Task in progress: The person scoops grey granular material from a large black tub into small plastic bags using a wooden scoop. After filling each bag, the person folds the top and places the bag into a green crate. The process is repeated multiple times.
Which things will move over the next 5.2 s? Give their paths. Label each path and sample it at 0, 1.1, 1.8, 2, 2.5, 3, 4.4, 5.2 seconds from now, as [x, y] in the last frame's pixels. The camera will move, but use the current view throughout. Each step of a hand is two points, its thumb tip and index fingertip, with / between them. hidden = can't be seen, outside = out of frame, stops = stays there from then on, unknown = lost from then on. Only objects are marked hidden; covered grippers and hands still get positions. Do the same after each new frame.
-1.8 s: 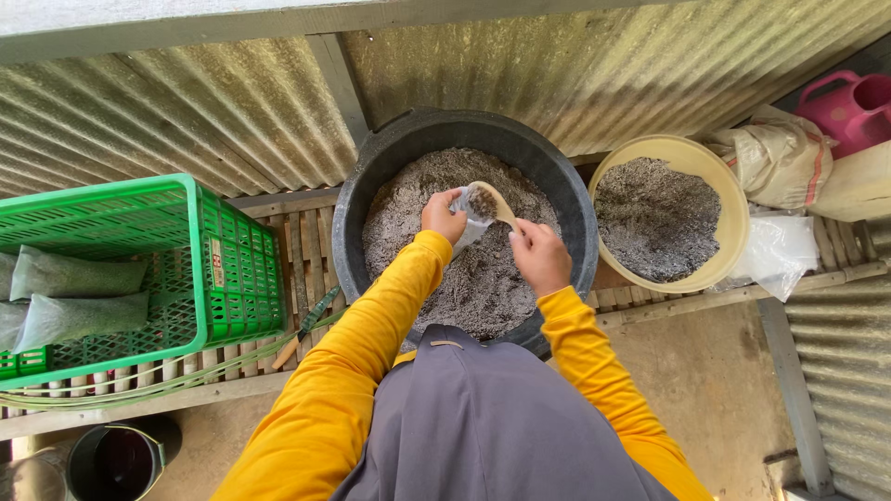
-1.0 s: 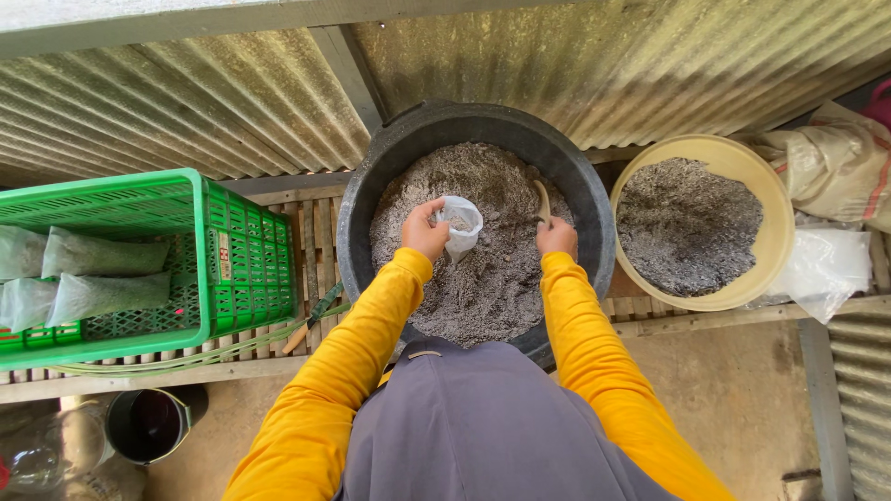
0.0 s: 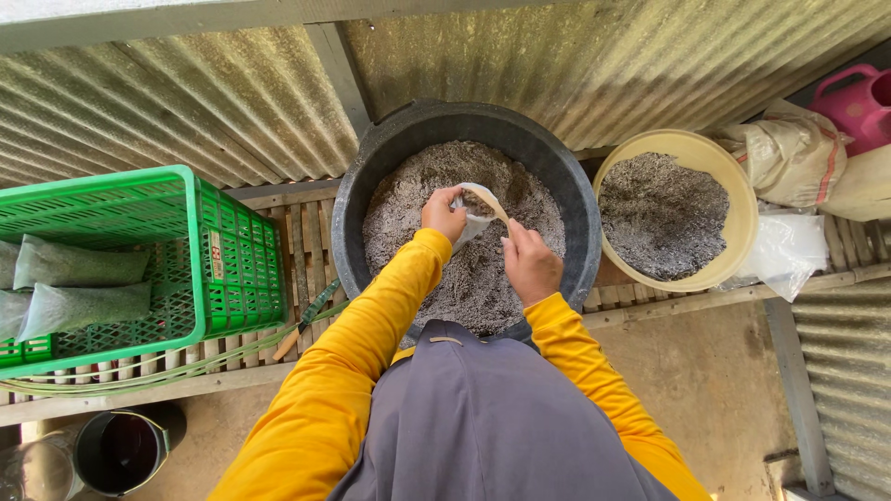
wooden scoop: [490, 200] [529, 246] [483, 208] [531, 194] [518, 260] [513, 241] [500, 195] [484, 198]
small clear plastic bag: [472, 218] [463, 214] [468, 218] [463, 215] [461, 215] [464, 214] [446, 214] [469, 216]
left hand: [463, 208]/[463, 188] [445, 211]/[449, 193] [455, 211]/[457, 190] [446, 212]/[449, 191] [445, 216]/[447, 194] [449, 213]/[451, 196] [425, 215]/[427, 194] [454, 207]/[456, 188]
right hand: [505, 239]/[512, 220] [531, 258]/[529, 265] [500, 246]/[505, 225] [540, 234]/[551, 216] [527, 275]/[530, 274] [530, 268]/[526, 257] [508, 209]/[508, 201] [503, 237]/[508, 216]

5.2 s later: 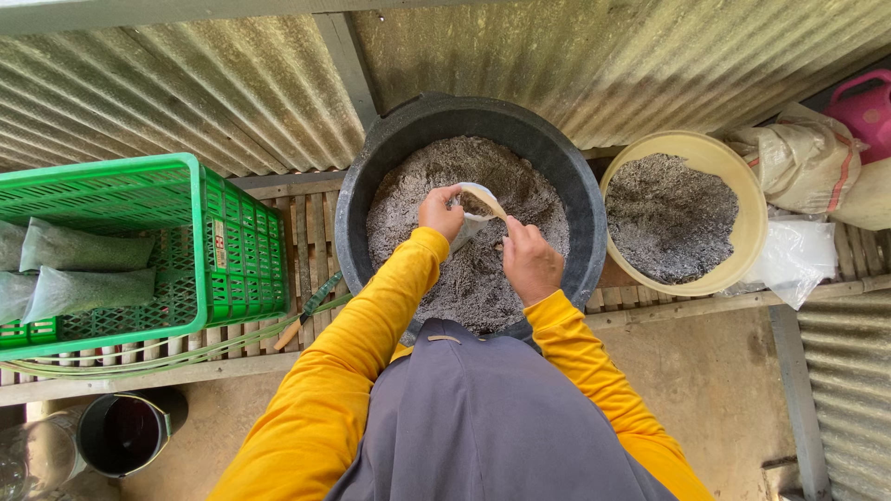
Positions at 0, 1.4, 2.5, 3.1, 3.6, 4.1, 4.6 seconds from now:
wooden scoop: [487, 199] [515, 207] [510, 234] [518, 203] [524, 197] [502, 253] [512, 206]
right hand: [505, 239]/[511, 218] [531, 242]/[531, 224] [520, 246]/[518, 239] [536, 234]/[535, 217] [540, 239]/[545, 219] [515, 269]/[513, 261] [535, 238]/[535, 219]

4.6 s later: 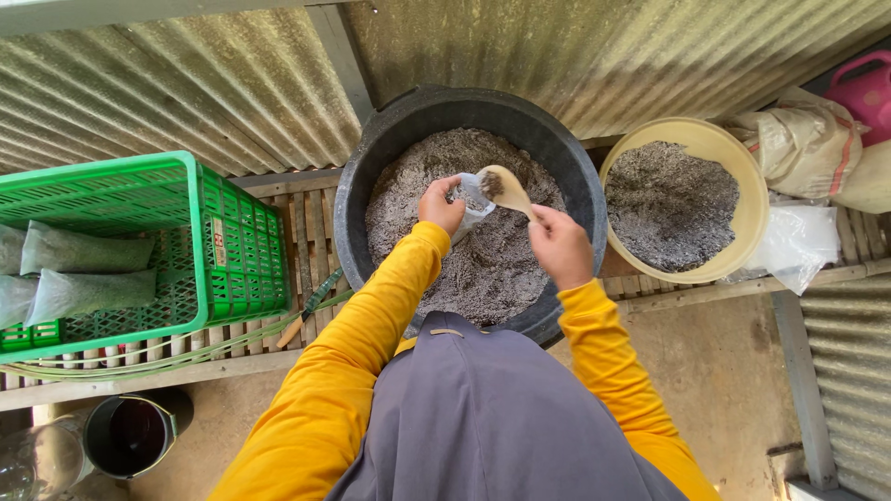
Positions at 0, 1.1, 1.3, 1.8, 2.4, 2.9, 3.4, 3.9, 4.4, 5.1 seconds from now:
wooden scoop: [510, 193] [510, 221] [523, 205] [485, 195] [531, 199] [523, 197] [487, 191] [527, 228] [518, 232] [513, 167]
small clear plastic bag: [472, 203] [458, 201] [464, 202] [469, 207] [465, 202] [464, 201] [467, 205] [454, 208] [460, 206] [466, 205]
left hand: [459, 201]/[460, 178] [443, 201]/[447, 184] [449, 200]/[449, 180] [458, 200]/[456, 175] [446, 203]/[452, 191] [451, 203]/[453, 186] [452, 203]/[453, 184] [434, 204]/[438, 189] [449, 202]/[447, 186] [453, 201]/[455, 180]
right hand: [534, 226]/[533, 206] [523, 244]/[519, 233] [542, 235]/[538, 221] [510, 229]/[511, 206] [539, 219]/[543, 211] [540, 226]/[536, 213] [513, 227]/[515, 202] [535, 245]/[540, 241] [535, 254]/[531, 247] [535, 210]/[540, 189]

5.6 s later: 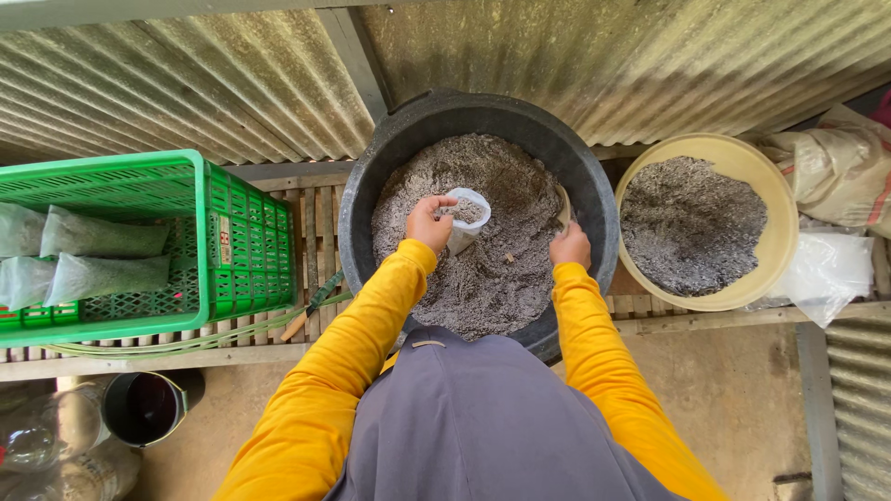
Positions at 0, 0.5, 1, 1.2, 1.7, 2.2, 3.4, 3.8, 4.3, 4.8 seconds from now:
wooden scoop: [564, 209] [557, 215] [502, 214] [500, 205] [540, 239] [525, 241] [470, 174] [480, 174] [457, 181] [467, 181]
left hand: [448, 216]/[454, 202] [456, 216]/[463, 201] [466, 213]/[470, 192] [464, 212]/[467, 191] [452, 216]/[455, 193] [451, 216]/[458, 195] [445, 216]/[446, 212] [454, 210]/[461, 203] [466, 242]/[466, 227] [454, 241]/[452, 237]
right hand: [557, 230]/[569, 220] [557, 244]/[559, 230] [511, 253]/[517, 228] [517, 254]/[525, 229] [542, 257]/[546, 249] [537, 270]/[535, 255] [477, 212]/[482, 216] [481, 216]/[487, 217] [475, 211]/[482, 207] [482, 213]/[489, 210]

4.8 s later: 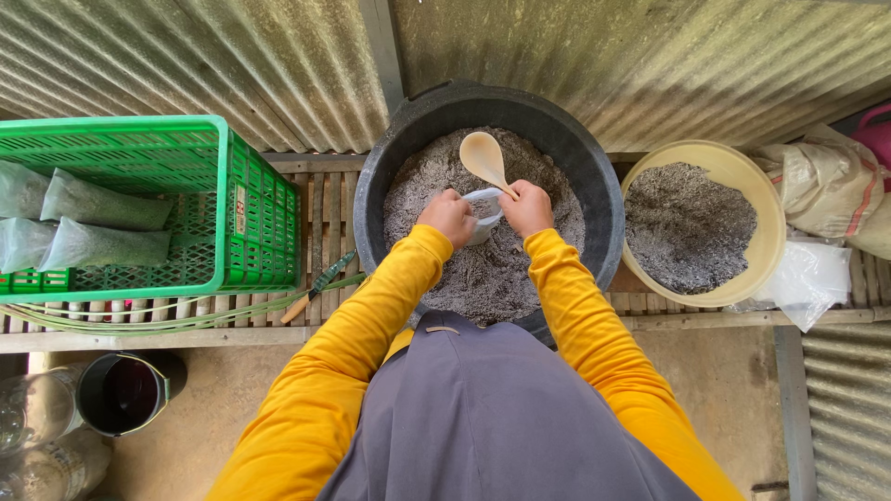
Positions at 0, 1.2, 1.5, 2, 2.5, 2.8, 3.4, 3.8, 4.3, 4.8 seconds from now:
wooden scoop: [486, 163] [538, 175] [514, 137] [529, 158] [521, 195] [506, 195] [532, 220] [516, 230] [521, 241] [514, 257]
small clear plastic bag: [482, 214] [481, 203] [481, 192] [483, 189] [496, 204] [495, 208] [486, 201] stops
left hand: [471, 221]/[468, 217] [463, 200]/[465, 194] [464, 195]/[465, 187] [470, 193]/[466, 181] [486, 209]/[484, 189] [487, 209]/[481, 185] [469, 205]/[473, 194] [472, 202]/[471, 193] [477, 201]/[477, 191] [478, 200]/[483, 193]
right hand: [500, 194]/[506, 193] [550, 196]/[557, 184] [525, 162]/[531, 145] [533, 179]/[536, 169] [538, 225]/[539, 208] [520, 232]/[529, 209] [542, 237]/[544, 229] [527, 242]/[527, 237] [534, 256]/[535, 252] [531, 269]/[528, 267]

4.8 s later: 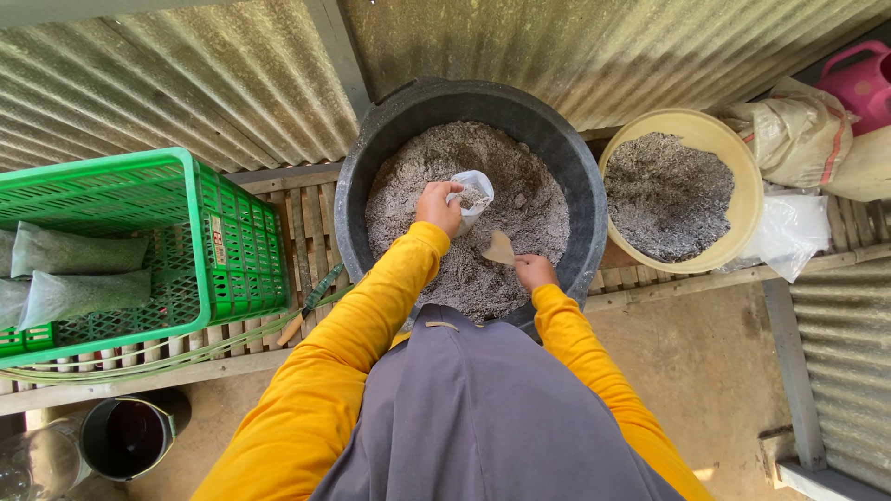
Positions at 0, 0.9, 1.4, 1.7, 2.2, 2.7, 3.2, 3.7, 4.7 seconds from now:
wooden scoop: [501, 250] [539, 212] [483, 185] [515, 170] [516, 240] [524, 218] [485, 188] [535, 253] [496, 189]
left hand: [457, 199]/[461, 191] [459, 205]/[466, 190] [456, 204]/[458, 178] [455, 207]/[456, 182] [453, 209]/[453, 187] [451, 194]/[434, 185] [453, 197]/[447, 189] stops
right hand: [519, 260]/[516, 258] [563, 239]/[561, 228] [504, 220]/[505, 198] [534, 215]/[540, 193] [529, 256]/[530, 245] [547, 241]/[541, 230] [517, 212]/[515, 191] [544, 267]/[552, 262] [522, 212]/[522, 195]

